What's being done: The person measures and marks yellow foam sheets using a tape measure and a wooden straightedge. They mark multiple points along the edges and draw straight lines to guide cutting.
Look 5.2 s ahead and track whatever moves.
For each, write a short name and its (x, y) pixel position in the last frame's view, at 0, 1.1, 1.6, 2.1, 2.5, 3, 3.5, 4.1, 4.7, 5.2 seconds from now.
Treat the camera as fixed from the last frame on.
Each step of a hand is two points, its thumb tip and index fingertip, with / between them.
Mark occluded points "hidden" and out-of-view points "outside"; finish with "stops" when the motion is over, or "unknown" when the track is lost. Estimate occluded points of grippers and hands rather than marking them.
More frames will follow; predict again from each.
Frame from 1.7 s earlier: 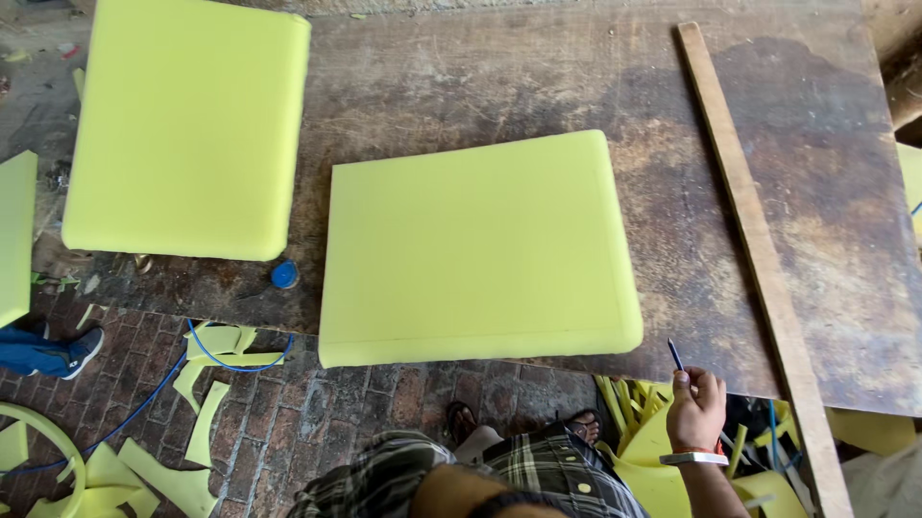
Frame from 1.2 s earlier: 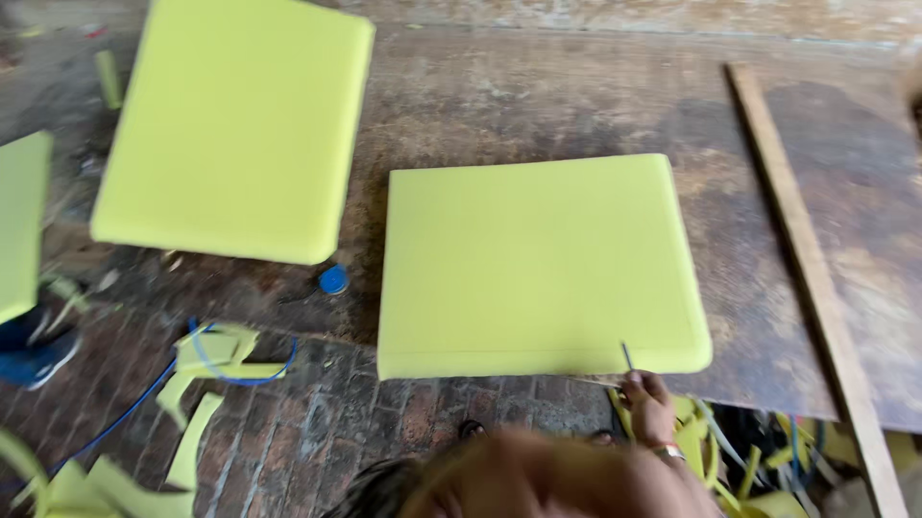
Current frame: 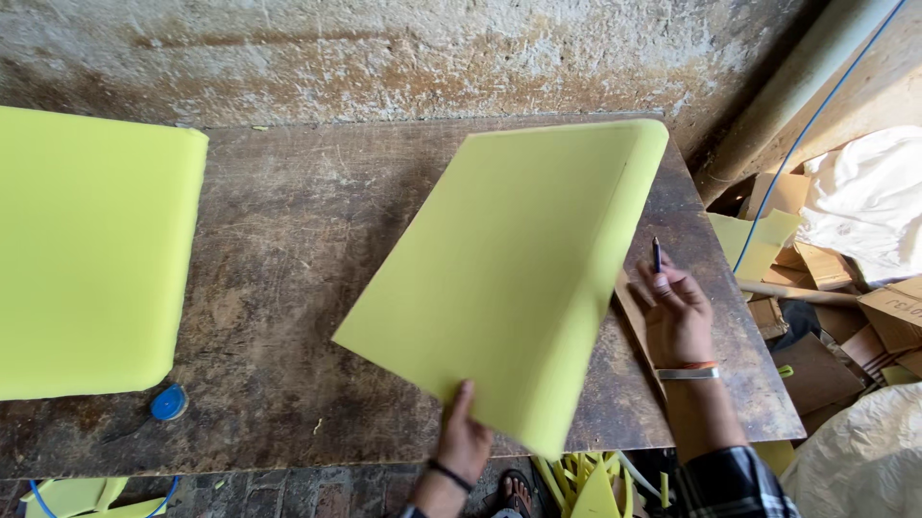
yellow foam sheet: (511, 273) (591, 280) stops
yellow foam sheet: (86, 256) (86, 256) (60, 253) (18, 245) (246, 255) (309, 277) (309, 277) (304, 288) (260, 359) (263, 369)
blue pen: (657, 256) (363, 334) (291, 350) (288, 368) (389, 373) (435, 395) (403, 403) (396, 413) (430, 328) (460, 419)
blue tape measure: (169, 403) (169, 403) (169, 403) (169, 403) (169, 403) hidden hidden hidden (270, 507) (291, 401)
left hand: (481, 385)/(488, 378) (164, 407)/(176, 403) (47, 367)/(70, 374) (35, 321)/(86, 306) (256, 384)/(287, 369) (211, 400)/(199, 389) (201, 359)/(205, 360) (254, 310)/(228, 328) (297, 472)/(308, 482) (326, 405)/(341, 399)
right hand: (656, 281)/(651, 278) (371, 349)/(362, 340) (270, 351)/(271, 357) (265, 370)/(266, 375) (369, 366)/(373, 364) (412, 393)/(416, 389) (376, 389)/(389, 398) (370, 395)/(395, 411) (406, 343)/(431, 323) (432, 418)/(437, 417)

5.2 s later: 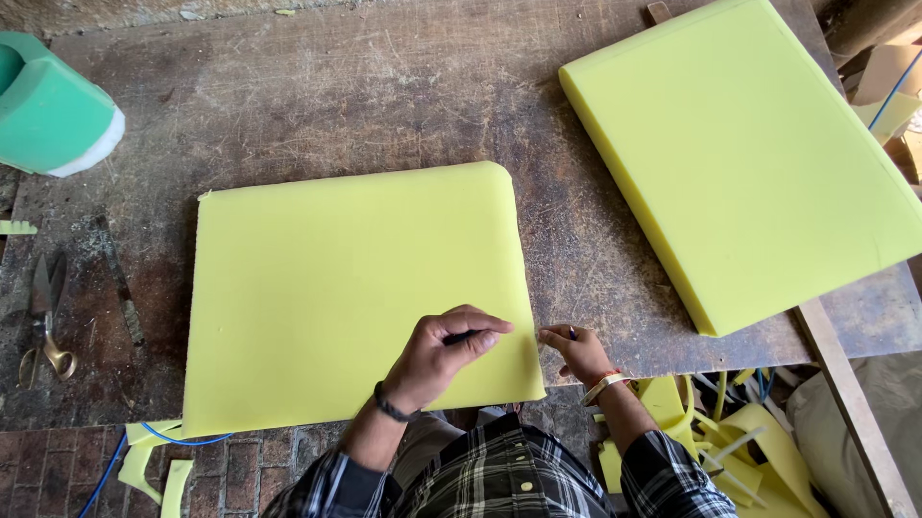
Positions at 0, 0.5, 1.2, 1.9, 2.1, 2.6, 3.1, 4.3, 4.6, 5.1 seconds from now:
blue pen: (572, 334) (580, 354) (548, 353) (558, 319) (552, 319) (555, 317) (559, 321) (555, 323) (557, 321) (533, 331)
blue tape measure: (455, 338) (471, 342) (486, 347) (440, 330) (462, 326) (478, 326) stops
right hand: (544, 334)/(543, 332) (552, 352)/(549, 344) (514, 360)/(515, 360) (530, 324)/(534, 326) (526, 325)/(530, 325) (526, 324)/(530, 327) (536, 325)/(552, 318) (527, 323)/(542, 320) (527, 322)/(542, 320) (530, 331)/(523, 324)

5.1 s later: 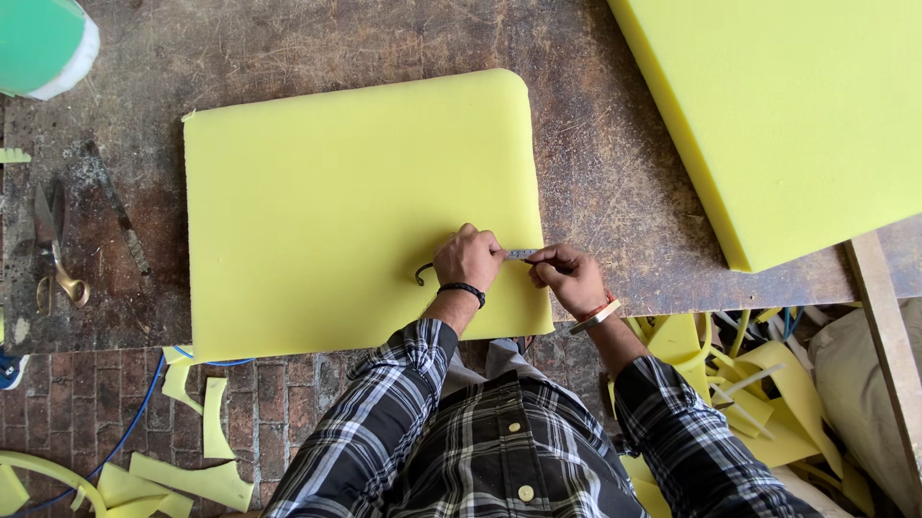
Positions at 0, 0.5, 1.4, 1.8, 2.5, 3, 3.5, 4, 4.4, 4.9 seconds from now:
blue pen: (545, 262) (542, 261) (570, 224) (556, 122) (549, 119) (540, 110) (534, 134) (530, 130) (530, 129) (522, 135)
blue tape measure: (483, 255) (484, 255) (479, 237) (471, 128) stops
left hand: (505, 256)/(494, 255) (505, 253)/(494, 254) (501, 236)/(491, 236) (490, 128)/(483, 127) stops
right hand: (542, 261)/(535, 254) (535, 263)/(533, 259) (556, 226)/(561, 214) (534, 126)/(549, 119) (531, 122)/(542, 118) (535, 106)/(528, 96) (531, 133)/(527, 130) stops

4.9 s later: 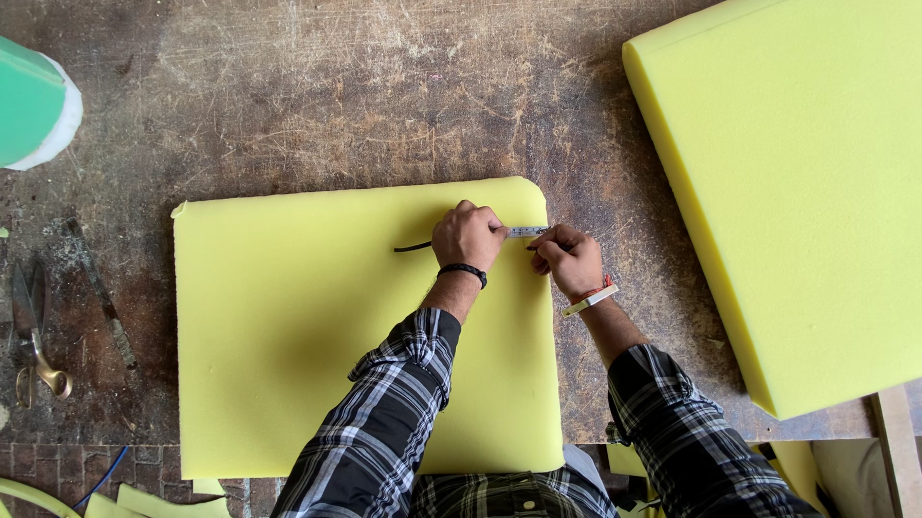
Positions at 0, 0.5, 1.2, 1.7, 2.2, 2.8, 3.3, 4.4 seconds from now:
yellow foam sheet: (366, 331) (371, 323) (356, 270) (334, 255) stops
blue pen: (537, 248) (518, 151) (573, 224) (558, 381) (522, 319) (514, 315) (519, 327) (496, 332)
blue tape measure: (484, 233) (378, 358) (255, 370) (394, 356) (436, 342) stops
left hand: (505, 232)/(494, 232) (402, 347)/(394, 349) (263, 351)/(261, 352) (416, 357)/(408, 356) (454, 338)/(444, 342) (451, 335)/(443, 335) stops
right hand: (548, 241)/(538, 240) (481, 200)/(498, 151) (528, 239)/(562, 215) (530, 372)/(550, 363) (495, 328)/(512, 317) (491, 324)/(503, 319) (527, 313)/(506, 312) (486, 337)/(479, 334)

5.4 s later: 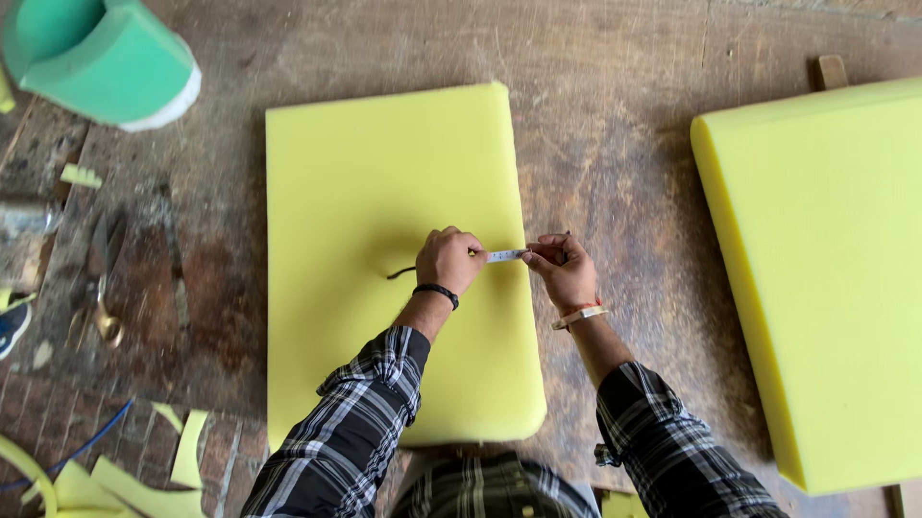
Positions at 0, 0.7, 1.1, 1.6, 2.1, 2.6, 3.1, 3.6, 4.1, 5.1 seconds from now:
yellow foam sheet: (833, 273) (833, 273) (833, 273) (833, 273) (833, 273) (833, 273) (833, 273) (833, 273) (833, 273) (863, 290)
blue pen: (555, 240) (538, 164) (541, 161) (539, 162) (536, 163) (518, 169) (522, 167) (522, 170) (582, 210) outside
blue tape measure: (467, 256) (461, 165) (460, 166) (459, 166) (461, 167) (460, 166) (460, 167) (460, 167) (459, 170) (429, 257)
wooden straightedge: (833, 72) (833, 72) (833, 72) (833, 72) (833, 72) (833, 72) (833, 72) (833, 72) (833, 72) (849, 480)
left hand: (486, 257)/(478, 255) (477, 166)/(471, 166) (476, 167)/(470, 166) (478, 167)/(469, 167) (478, 167)/(469, 166) (481, 168)/(471, 168) (480, 168)/(471, 168) (480, 168)/(472, 168) (474, 169)/(473, 169) (835, 445)/(771, 414)
right hand: (531, 252)/(540, 240) (517, 169)/(529, 159) (513, 170)/(524, 166) (515, 167)/(526, 165) (509, 167)/(528, 165) (530, 151)/(511, 161) (507, 168)/(503, 171) (509, 169)/(502, 173) (570, 193)/(555, 185) outside

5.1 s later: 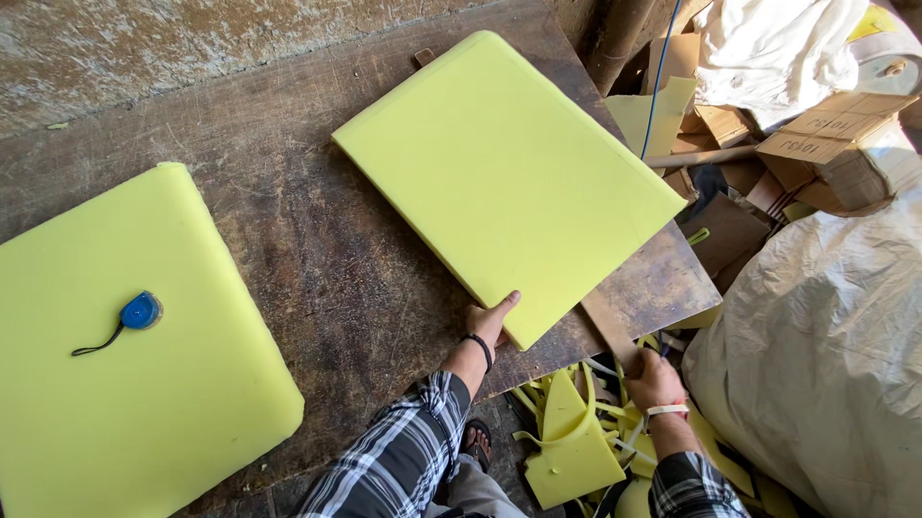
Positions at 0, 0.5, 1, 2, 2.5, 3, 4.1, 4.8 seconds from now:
yellow foam sheet: (507, 184) (481, 213) stops
blue pen: (664, 350) (523, 394) (392, 411) (325, 434) (326, 434) (333, 432) (328, 432) (197, 194)
wooden straightedge: (605, 324) (370, 255) (222, 290) (208, 306) (209, 306) (213, 304) (250, 323) (219, 283)
left hand: (517, 296)/(491, 301) (466, 295)/(467, 289) (216, 305)/(214, 287) (249, 306)/(214, 270) (248, 307)/(214, 271) (250, 306)/(216, 268) (255, 308)/(223, 270) (232, 313)/(203, 253)
right hand: (616, 379)/(638, 349) (486, 436)/(500, 400) (350, 457)/(369, 413) (269, 467)/(299, 431) (272, 466)/(302, 431) (278, 463)/(310, 428) (278, 450)/(315, 418) (197, 197)/(202, 194)

